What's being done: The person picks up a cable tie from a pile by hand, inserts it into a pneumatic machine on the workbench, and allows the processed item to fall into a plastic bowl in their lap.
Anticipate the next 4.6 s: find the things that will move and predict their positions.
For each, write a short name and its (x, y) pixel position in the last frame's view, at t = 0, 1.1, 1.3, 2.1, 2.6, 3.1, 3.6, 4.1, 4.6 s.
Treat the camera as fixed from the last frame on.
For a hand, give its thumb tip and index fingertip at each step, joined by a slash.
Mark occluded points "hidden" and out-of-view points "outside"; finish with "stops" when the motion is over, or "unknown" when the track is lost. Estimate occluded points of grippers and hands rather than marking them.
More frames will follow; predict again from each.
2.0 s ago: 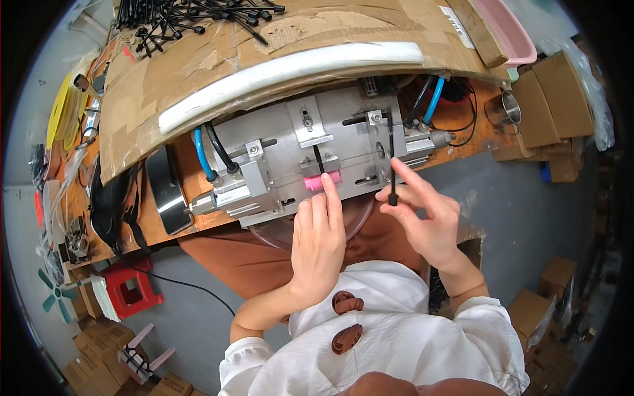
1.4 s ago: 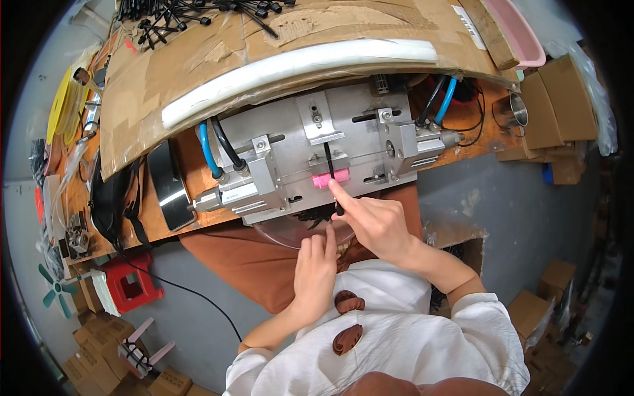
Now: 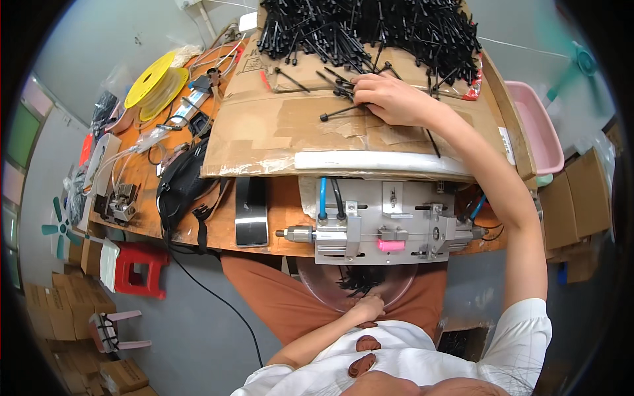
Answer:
bunch of black cable ties: (352, 89) (388, 108) stops
black cable tie: hidden (333, 112) (330, 120) (319, 138) (356, 189) (387, 235) (385, 257) hidden hidden
black cable tie: hidden hidden hidden (462, 91) (499, 130) (519, 176) (393, 244) (398, 243) hidden
black cable tie: (345, 111) (345, 111) (345, 111) (345, 111) (345, 111) (345, 111) (372, 131) (363, 140) (387, 239)
black cable tie: hidden hidden hidden hidden hidden (463, 104) (463, 104) (463, 104) (477, 120)
left hand: (383, 315)/(376, 310) (269, 97)/(270, 82) (319, 125)/(322, 107) (320, 141)/(319, 133) (349, 234)/(357, 222) (377, 277)/(390, 245) (350, 137)/(354, 130) (325, 158)/(341, 148) (374, 282)/(385, 248)
right hand: (371, 105)/(360, 103) (375, 98)/(388, 92) (384, 79)/(391, 78) (460, 99)/(460, 88) (510, 143)/(499, 131) (514, 205)/(513, 190) (391, 279)/(398, 249) (444, 180)/(441, 162) (475, 124)/(472, 114)

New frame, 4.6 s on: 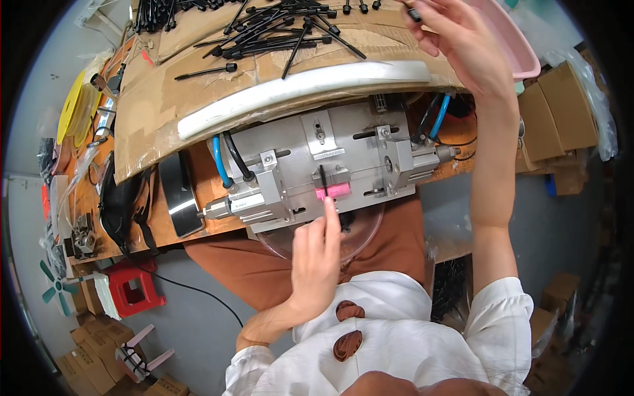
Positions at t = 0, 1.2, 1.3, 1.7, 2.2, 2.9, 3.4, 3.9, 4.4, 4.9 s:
black cable tie: (409, 10) (338, 198) hidden hidden hidden hidden hidden hidden hidden hidden
black cable tie: (206, 72) (321, 178) (328, 185) (334, 179) hidden hidden hidden hidden hidden hidden
black cable tie: hidden hidden hidden hidden (276, 34) (238, 68) (334, 179) hidden hidden hidden
black cable tie: hidden hidden hidden hidden hidden (378, 9) (457, 37) (337, 190) (333, 192) hidden
black cable tie: hidden hidden hidden hidden hidden hidden (257, 67) (254, 66) (260, 76) (321, 181)
left hand: (331, 237)/(327, 197) (298, 211)/(290, 181) (328, 238)/(327, 198) (335, 228)/(340, 185) (265, 43)/(272, 31) (245, 122)/(243, 101) (337, 232)/(339, 189) (225, 77)/(231, 70) (228, 108)/(242, 93) (328, 230)/(327, 193)
right hand: (407, 15)/(401, 6) (374, 207)/(374, 162) (386, 190)/(389, 147) (413, 171)/(419, 139) (340, 30)/(339, 16) outside (486, 71)/(468, 54) (346, 232)/(340, 198) (351, 145)/(330, 116) (377, 24)/outside

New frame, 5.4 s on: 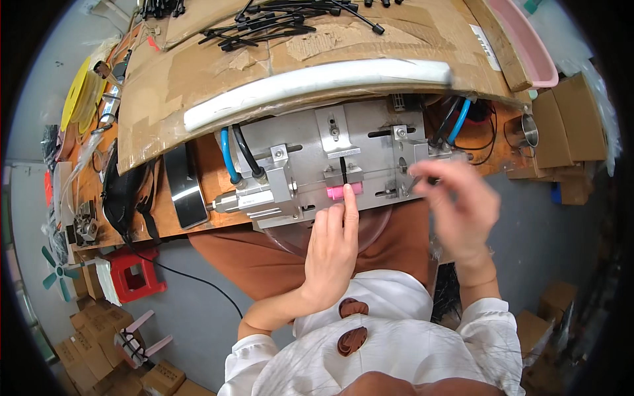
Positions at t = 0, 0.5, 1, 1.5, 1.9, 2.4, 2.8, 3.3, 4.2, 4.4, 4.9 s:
black cable tie: (432, 178) (347, 184) hidden hidden hidden hidden hidden hidden hidden hidden hidden
black cable tie: hidden hidden (273, 32) (238, 17) (345, 171) (351, 205) hidden hidden hidden hidden hidden
black cable tie: hidden hidden hidden outside (342, 65) (375, 177) (343, 182) hidden hidden hidden hidden
black cable tie: hidden hidden hidden (298, 54) (298, 54) (298, 54) (327, 63) (352, 174) (354, 193) hidden hidden
black cable tie: (362, 18) (362, 18) (362, 18) (362, 18) (362, 18) (362, 18) (362, 18) (371, 78) (378, 191) (347, 185) (351, 188)
left hand: (347, 229)/(349, 186) (308, 231)/(299, 185) (240, 38)/(242, 24) (202, 97)/(227, 35) (350, 224)/(351, 183) (347, 172)/(342, 118) (343, 68)/(323, 55) (349, 230)/(356, 190) (304, 152)/(324, 103) (267, 22)/(278, 2) (251, 103)/(275, 46)
right hand: (416, 185)/(424, 155) (356, 226)/(349, 188) (271, 2)/outside outside outside (381, 220)/(387, 181) (355, 227)/(349, 192) (407, 10)/outside (373, 231)/(376, 195) (355, 227)/(349, 191) (410, 31)/(404, 15)

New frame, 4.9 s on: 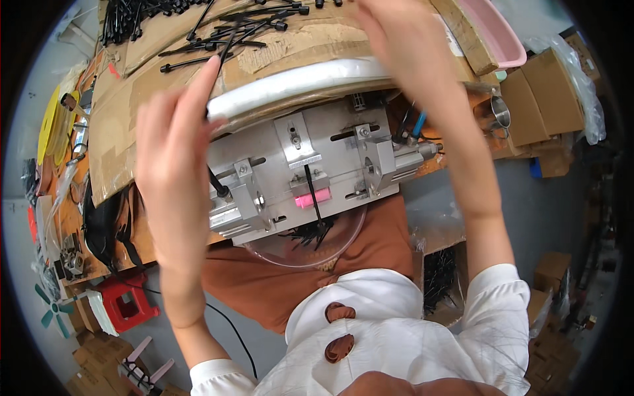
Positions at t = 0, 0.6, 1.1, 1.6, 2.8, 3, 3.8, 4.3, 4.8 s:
black cable tie: (222, 61) (314, 180) hidden hidden hidden hidden hidden hidden hidden
black cable tie: hidden (446, 9) (312, 192) (311, 195) hidden hidden hidden hidden hidden
black cable tie: (190, 62) (190, 62) (190, 64) (183, 98) (316, 207) hidden hidden hidden hidden
black cable tie: hidden hidden hidden hidden (231, 42) (236, 38) (205, 83) (297, 181) (311, 179)
black cable tie: hidden hidden hidden hidden hidden hidden (286, 31) (397, 25) (379, 177)
left hand: (210, 125)/(225, 67) (329, 226)/(318, 189) (160, 69)/(168, 59) (168, 152)/(174, 116) (206, 71)/(201, 56) (214, 51)/(202, 42) (217, 87)/(205, 77) (304, 237)/(299, 196) (314, 219)/(311, 171)
right hand: (361, 31)/(354, 15) (453, 24)/(437, 9) (331, 233)/(318, 203) (288, 41)/(277, 24) (333, 232)/(328, 200) (323, 230)/(315, 198) (303, 12)/(293, 11) (399, 8)/(389, 2) (370, 207)/(374, 178)

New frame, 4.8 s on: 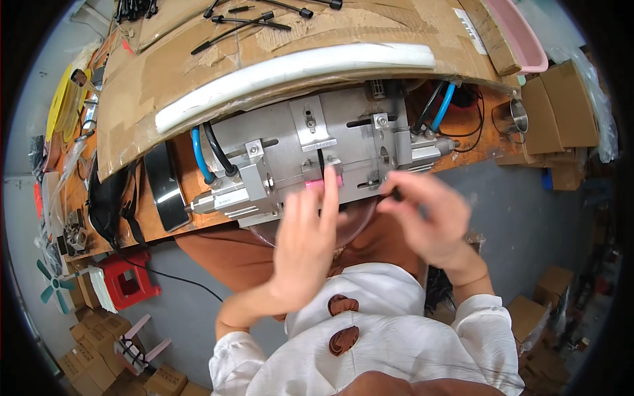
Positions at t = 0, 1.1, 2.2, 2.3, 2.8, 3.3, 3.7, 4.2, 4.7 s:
black cable tie: (231, 33) (325, 168) hidden hidden hidden hidden hidden hidden hidden
black cable tie: (252, 22) (252, 22) (321, 172) (323, 167) hidden hidden hidden hidden hidden
black cable tie: hidden hidden hidden hidden (334, 181) (319, 181) hidden hidden hidden
black cable tie: hidden (208, 8) (208, 8) (208, 8) (207, 10) (203, 90) (323, 169) (323, 180) (320, 197)
black cable tie: hidden hidden hidden hidden hidden hidden hidden (378, 180) (324, 171)
left hand: (323, 208)/(323, 158) (325, 224)/(330, 181) (324, 230)/(325, 186) (325, 227)/(327, 181) (208, 8)/outside (228, 160)/(209, 90) (322, 229)/(325, 183) (328, 245)/(329, 202) (329, 262)/(328, 221)
right hand: (382, 200)/(389, 170) outside outside outside (346, 224)/(339, 196) (330, 91)/(310, 51) outside (375, 212)/(373, 182) (342, 221)/(332, 185)

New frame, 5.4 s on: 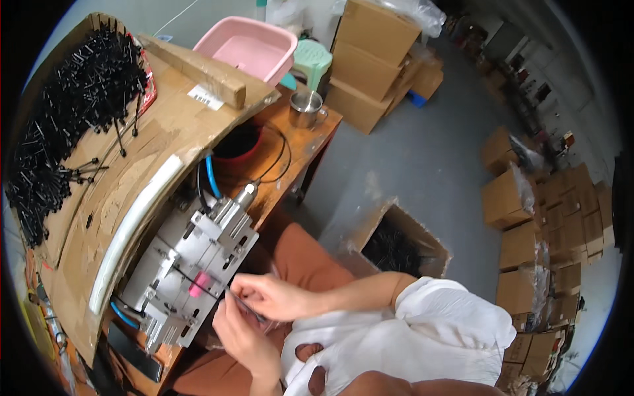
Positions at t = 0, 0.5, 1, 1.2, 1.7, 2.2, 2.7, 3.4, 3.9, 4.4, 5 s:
black cable tie: (212, 279) (223, 279) (272, 362) (273, 269) (249, 156) hidden hidden hidden hidden hidden hidden
bunch of black cable ties: (84, 173) (84, 173) (84, 173) (84, 173) (84, 173) (84, 173) (84, 173) (73, 202) (80, 215) (89, 203) (75, 229)
left hand: (247, 311)/(231, 297) (240, 312)/(214, 290) outside/(176, 390) (241, 301)/(209, 275) (290, 287)/(272, 263) (285, 306)/(277, 303) (296, 304)/(285, 305) (293, 302)/(287, 301) outside (131, 307)/(119, 294) (95, 259)/(86, 242)
right hand: (240, 305)/(235, 303) (234, 295)/(238, 308) (275, 359)/(278, 362) (263, 291)/(256, 282) (241, 146)/(242, 137) (246, 138)/(250, 122) (152, 146)/(145, 143) (90, 205)/(82, 196) (102, 179)/(98, 171) (77, 184)/(77, 188) (103, 215)/(103, 211)

